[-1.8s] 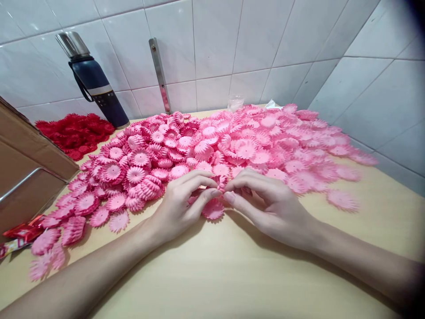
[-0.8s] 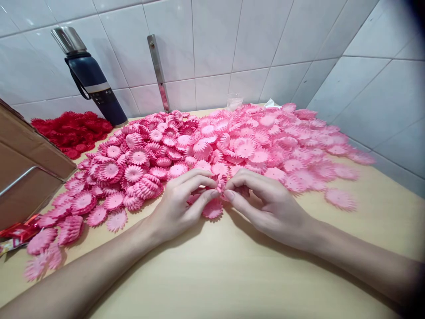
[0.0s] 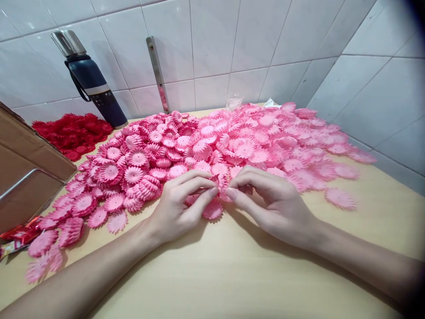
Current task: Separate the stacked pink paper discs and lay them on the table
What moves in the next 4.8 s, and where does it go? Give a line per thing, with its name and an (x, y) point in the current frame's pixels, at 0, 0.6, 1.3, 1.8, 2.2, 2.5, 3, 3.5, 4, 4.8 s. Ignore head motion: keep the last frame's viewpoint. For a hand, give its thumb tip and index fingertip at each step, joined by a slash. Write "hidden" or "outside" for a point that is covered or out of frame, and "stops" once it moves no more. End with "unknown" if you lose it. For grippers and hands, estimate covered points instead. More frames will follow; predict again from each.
stack of pink paper discs: (222, 187) (194, 166) (221, 182) (219, 182) (225, 185) (222, 192) (222, 193) (218, 187) (221, 192) (222, 193)
pink paper disc: hidden (256, 166) (239, 175) hidden hidden hidden hidden hidden hidden hidden
left hand: (215, 191)/(220, 194) (190, 164)/(191, 168) (214, 194)/(226, 186) (214, 191)/(221, 178) (219, 201)/(227, 181) (218, 203)/(227, 186) (218, 202)/(227, 185) (214, 195)/(223, 182) (228, 205)/(224, 202) (223, 199)/(224, 201)
right hand: (229, 192)/(228, 198) (255, 156)/(260, 162) (242, 171)/(249, 179) (227, 197)/(226, 190) (230, 194)/(225, 194) (231, 201)/(225, 202) (232, 196)/(226, 201) (238, 182)/(235, 187) (232, 200)/(224, 203) (234, 196)/(227, 196)

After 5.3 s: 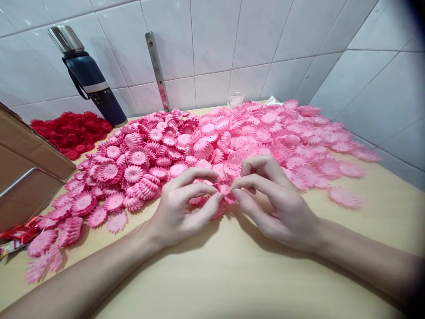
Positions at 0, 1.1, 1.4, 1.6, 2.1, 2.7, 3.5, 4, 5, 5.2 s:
stack of pink paper discs: (224, 191) (225, 192) (229, 190) (228, 186) (226, 189) (226, 190) (224, 188) (224, 190) (233, 195) (231, 184)
left hand: (220, 195)/(224, 199) (226, 199)/(228, 196) (226, 205)/(233, 195) (222, 199)/(231, 190) (220, 200)/(226, 198) (220, 199)/(227, 200) (218, 194)/(224, 199) (221, 199)/(226, 203) (223, 202)/(231, 197) (222, 203)/(236, 192)
right hand: (237, 194)/(231, 194) (233, 199)/(228, 199) (229, 196)/(231, 193) (233, 192)/(228, 194) (229, 200)/(230, 204) (227, 202)/(228, 203) (229, 199)/(227, 201) (229, 198)/(231, 202) (224, 211)/(229, 187) (231, 195)/(230, 187)

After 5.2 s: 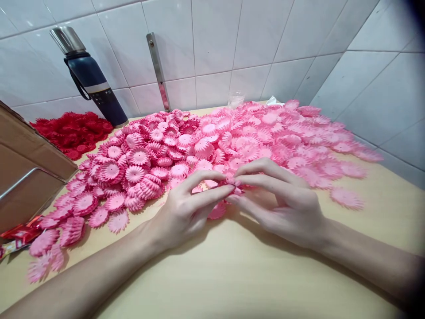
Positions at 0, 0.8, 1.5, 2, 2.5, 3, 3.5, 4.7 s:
stack of pink paper discs: (233, 184) (225, 180) (226, 185) (228, 193) (230, 192) (227, 191) (226, 186) (223, 192)
left hand: (224, 203)/(238, 192) (217, 192)/(225, 175) (223, 198)/(228, 174) (225, 206)/(241, 189) (226, 207)/(242, 189) (230, 209)/(223, 205) (221, 193)/(214, 198) (227, 203)/(227, 205)
right hand: (233, 195)/(231, 187) (233, 190)/(232, 173) (232, 202)/(227, 204) (233, 198)/(227, 200) (236, 192)/(232, 201) (236, 194)/(232, 201) (238, 191)/(236, 197) (235, 199)/(231, 205)

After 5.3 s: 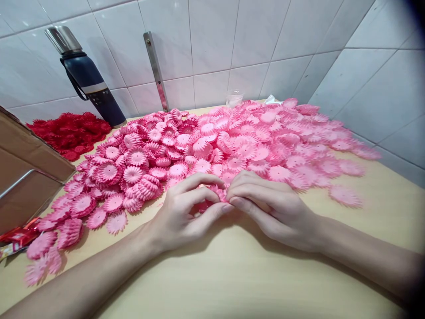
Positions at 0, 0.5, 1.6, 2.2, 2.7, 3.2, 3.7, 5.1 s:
pink paper disc: hidden hidden (233, 186) (257, 161) hidden hidden hidden hidden
left hand: (228, 207)/(225, 211) (232, 214)/(226, 215) (220, 206)/(220, 214) (210, 199)/(208, 213) (222, 198)/(221, 203) (222, 199)/(225, 197) (224, 200)/(222, 197) (217, 195)/(217, 201)
right hand: (233, 200)/(227, 208) (232, 204)/(227, 213) (233, 194)/(235, 198) (254, 162)/(265, 172) (227, 207)/(228, 201) (234, 196)/(233, 197) (231, 200)/(239, 191) (241, 187)/(242, 193)

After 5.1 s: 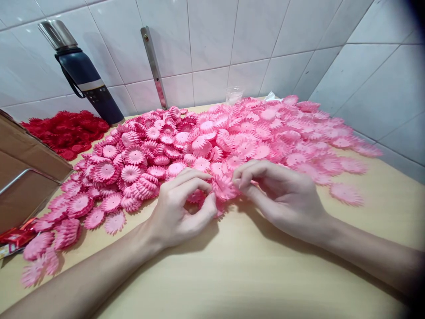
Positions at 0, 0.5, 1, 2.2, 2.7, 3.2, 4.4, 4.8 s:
left hand: (216, 194)/(217, 200) (227, 200)/(219, 201) (229, 210)/(225, 201) (218, 197)/(222, 201) (222, 192)/(219, 190) (221, 196)/(227, 192) (227, 202)/(227, 199) (223, 204)/(227, 199)
right hand: (242, 186)/(242, 192) (235, 197)/(232, 198) (234, 199)/(229, 195) (235, 183)/(233, 171) (234, 188)/(242, 176) (236, 193)/(231, 194) (240, 195)/(240, 200) (238, 196)/(234, 195)

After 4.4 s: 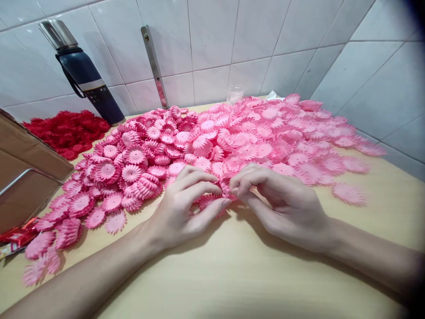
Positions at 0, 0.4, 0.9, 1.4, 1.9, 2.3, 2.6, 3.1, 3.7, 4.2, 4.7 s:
pink paper disc: hidden hidden hidden hidden hidden hidden (235, 168) (238, 169) (232, 169) (248, 166) hidden
left hand: (227, 202)/(227, 199) (223, 204)/(227, 198) (223, 202)/(224, 197) (223, 198)/(225, 197) (220, 196)/(223, 196) (217, 192)/(219, 195) (215, 194)/(221, 197) (217, 195)/(220, 204) (218, 197)/(222, 207) (217, 191)/(219, 195) (212, 196)/(236, 185)
right hand: (241, 194)/(240, 200) (238, 196)/(235, 194) (235, 196)/(233, 192) (237, 196)/(232, 197) (240, 193)/(236, 191) (237, 191)/(237, 191) (253, 175)/(249, 179) (255, 174)/(245, 184) (242, 176)/(240, 166) (252, 165)/(249, 162) (234, 188)/(228, 174)

